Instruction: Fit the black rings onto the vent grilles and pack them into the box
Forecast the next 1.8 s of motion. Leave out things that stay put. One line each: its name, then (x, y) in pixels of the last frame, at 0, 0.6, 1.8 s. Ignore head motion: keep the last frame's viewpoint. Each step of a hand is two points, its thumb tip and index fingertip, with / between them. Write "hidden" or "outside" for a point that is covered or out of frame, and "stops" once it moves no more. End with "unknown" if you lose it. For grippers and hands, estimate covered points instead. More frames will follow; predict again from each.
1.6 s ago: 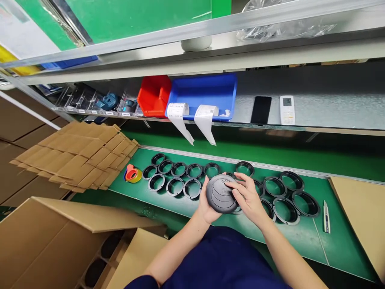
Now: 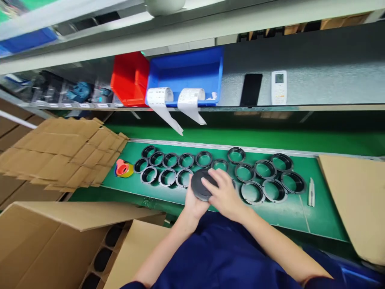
round black vent grille: (204, 185) (218, 190) (203, 214)
left hand: (194, 177)/(205, 172) (205, 186)/(213, 190) (204, 223)/(197, 206)
right hand: (208, 195)/(204, 180) (213, 202)/(219, 177) (201, 229)/(193, 201)

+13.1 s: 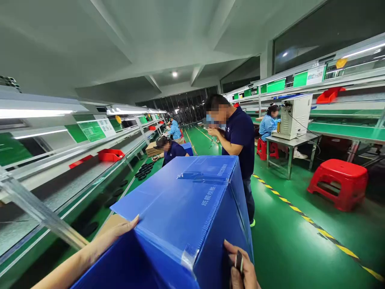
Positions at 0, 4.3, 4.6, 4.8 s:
silver utility knife: hidden (290, 284) (262, 205) (208, 196)
large blue corrugated plastic box: hidden hidden (192, 240) (180, 246)

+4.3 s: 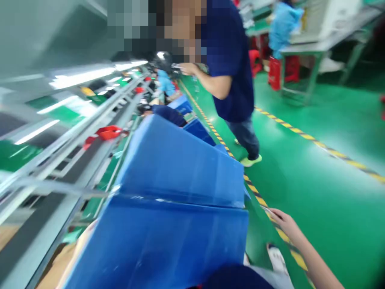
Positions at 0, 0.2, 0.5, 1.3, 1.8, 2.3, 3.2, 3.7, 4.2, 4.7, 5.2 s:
silver utility knife: (272, 213) (236, 165) (125, 189) (146, 173) (159, 147) (95, 199) (31, 261) hidden hidden hidden hidden
large blue corrugated plastic box: hidden (165, 207) (136, 227) (142, 223) (153, 220) (152, 218) (106, 248) (94, 246) (94, 246) (118, 243) (132, 220)
right hand: (267, 212)/(263, 212) (239, 170)/(233, 163) (124, 181)/(127, 188) (138, 167)/(149, 173) (158, 139)/(160, 145) (76, 199)/(93, 192) outside/(36, 236) (50, 216)/(69, 195) (3, 215)/(19, 208) outside (148, 224)/(131, 209)

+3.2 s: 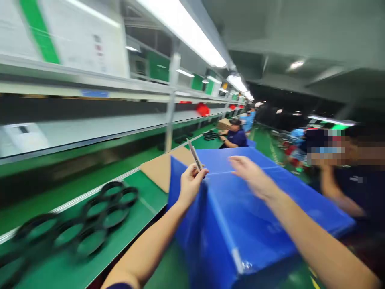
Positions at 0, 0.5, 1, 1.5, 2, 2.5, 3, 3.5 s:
large blue corrugated plastic box: (253, 217) (230, 197) (230, 197) (244, 217) (253, 212) (237, 202) (226, 197) (217, 186)
right hand: (231, 163)/(229, 161) (253, 166)/(254, 162) (259, 151)/(255, 150) (355, 196)/(341, 187) (302, 250)/(316, 234) (292, 264)/(299, 248) (284, 246)/(281, 240) (266, 210)/(264, 210)

